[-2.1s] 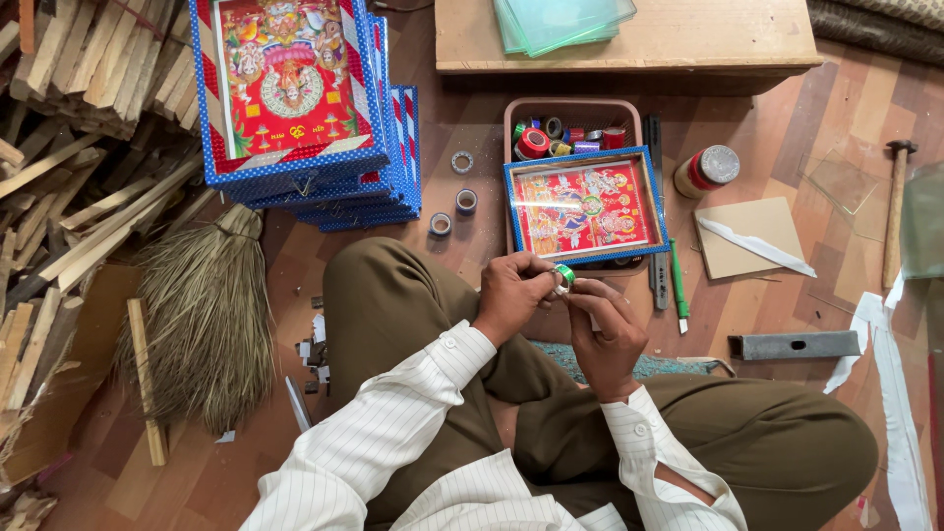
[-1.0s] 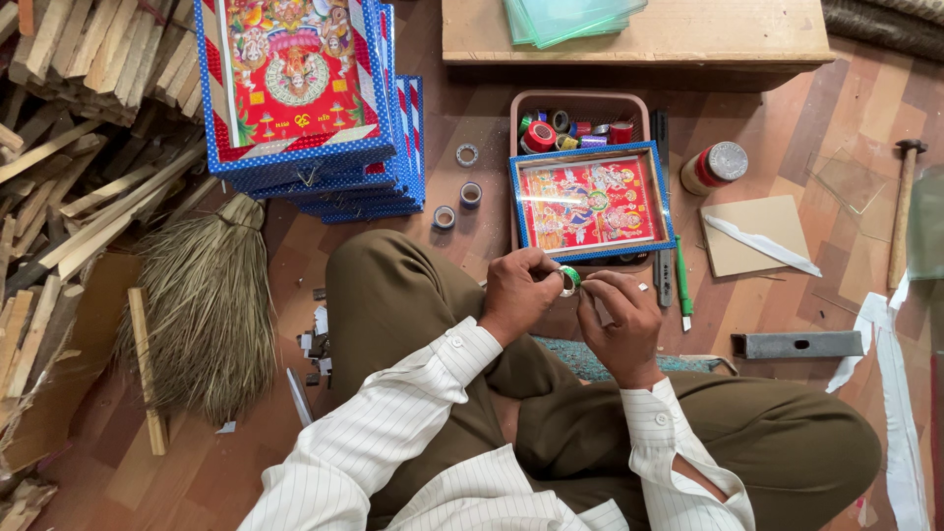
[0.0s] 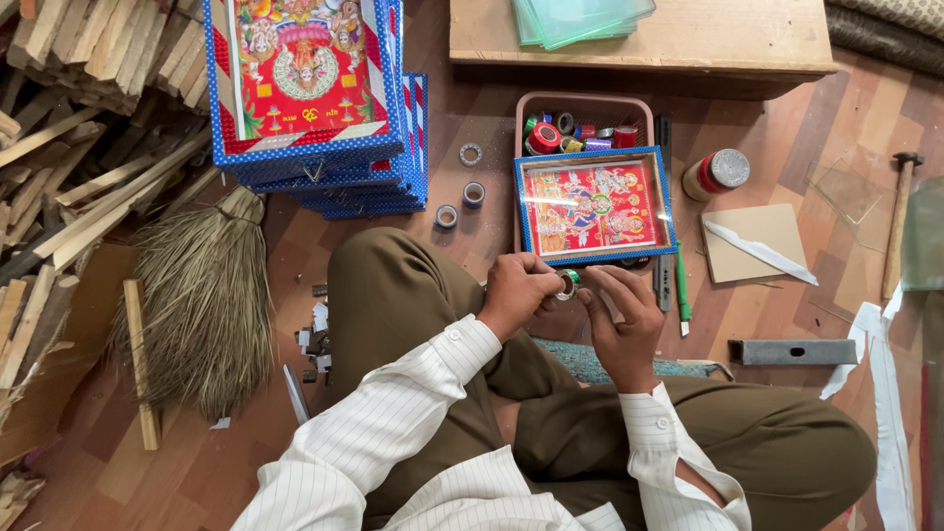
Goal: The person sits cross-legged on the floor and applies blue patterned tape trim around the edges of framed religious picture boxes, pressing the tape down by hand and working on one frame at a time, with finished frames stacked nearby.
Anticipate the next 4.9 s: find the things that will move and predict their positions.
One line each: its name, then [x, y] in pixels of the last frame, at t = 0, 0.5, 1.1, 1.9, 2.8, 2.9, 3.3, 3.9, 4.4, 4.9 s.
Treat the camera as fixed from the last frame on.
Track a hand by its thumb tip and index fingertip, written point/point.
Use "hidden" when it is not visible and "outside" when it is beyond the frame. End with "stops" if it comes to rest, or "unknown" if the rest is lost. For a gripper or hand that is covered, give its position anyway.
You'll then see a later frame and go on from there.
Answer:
green striped tape roll: [566, 283] [566, 280] [546, 273] hidden hidden hidden hidden hidden hidden hidden
left hand: [558, 279]/[553, 281] [565, 281]/[552, 265] [556, 279]/[534, 279] [531, 257]/[509, 254] [531, 260]/[511, 255] stops
right hand: [584, 289]/[593, 269] [585, 289]/[588, 287] [620, 272]/[616, 270] [662, 246]/[666, 250] [664, 236]/[668, 235] [666, 235]/[671, 233] [668, 235]/[670, 235] [666, 236]/[668, 235] [638, 237]/[700, 249] [630, 248]/[663, 249]

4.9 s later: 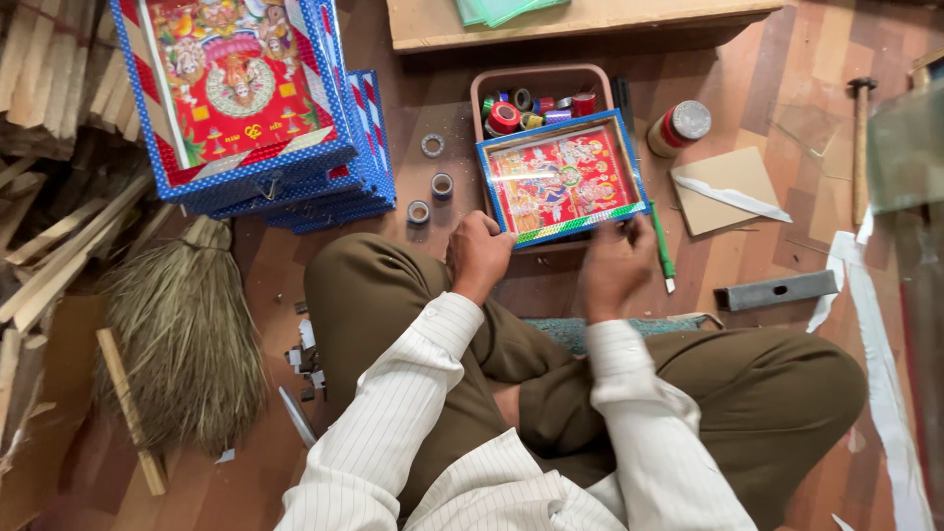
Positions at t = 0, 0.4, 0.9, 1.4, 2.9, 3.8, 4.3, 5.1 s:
blue-edged picture frame with red deity print: [562, 178] [565, 179] [570, 183] [570, 183] [569, 182] [564, 189] [531, 190] [533, 184]
green striped tape roll: hidden hidden hidden hidden [508, 247] [520, 266] [527, 278] [559, 271]
left hand: [513, 236]/[496, 235] [516, 240]/[500, 241] [527, 245]/[511, 249] [515, 248]/[511, 251] [512, 220]/[509, 239] [530, 161]/[508, 162] [531, 246]/[527, 251] [566, 289]/[532, 221]
right hand: [606, 215]/[638, 210] [577, 273]/[594, 271] [615, 250]/[618, 241] [537, 265]/[533, 249] [553, 261]/[555, 243] [531, 258]/[531, 271] [607, 227]/[609, 222] [588, 268]/[574, 262]

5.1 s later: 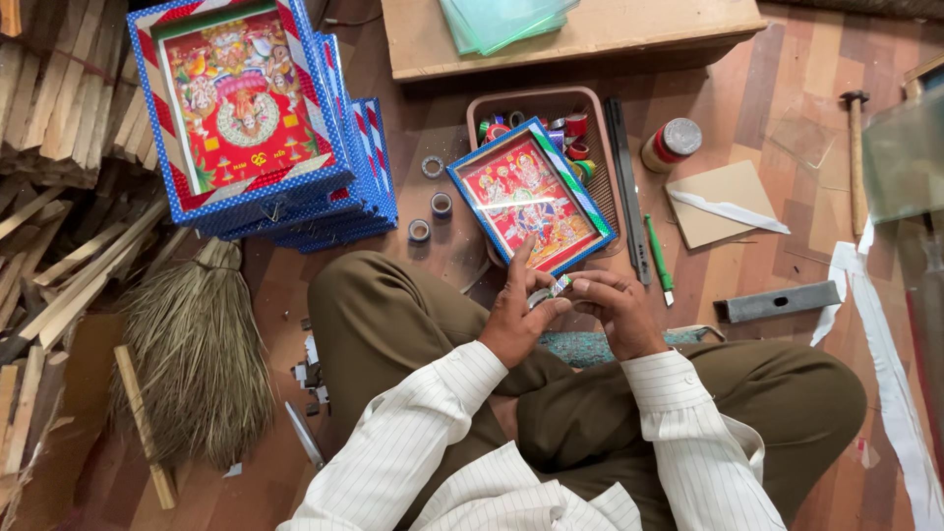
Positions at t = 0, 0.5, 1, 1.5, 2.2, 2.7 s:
green striped tape roll: [558, 286] [530, 294] hidden hidden hidden hidden
left hand: [565, 303]/[530, 237] [560, 294]/[534, 279] [533, 283]/[510, 302] [528, 284]/[507, 297] [523, 286]/[517, 280] [526, 284]/[518, 280]
right hand: [586, 283]/[573, 277] [576, 279]/[575, 276] [611, 232]/[612, 233] stops

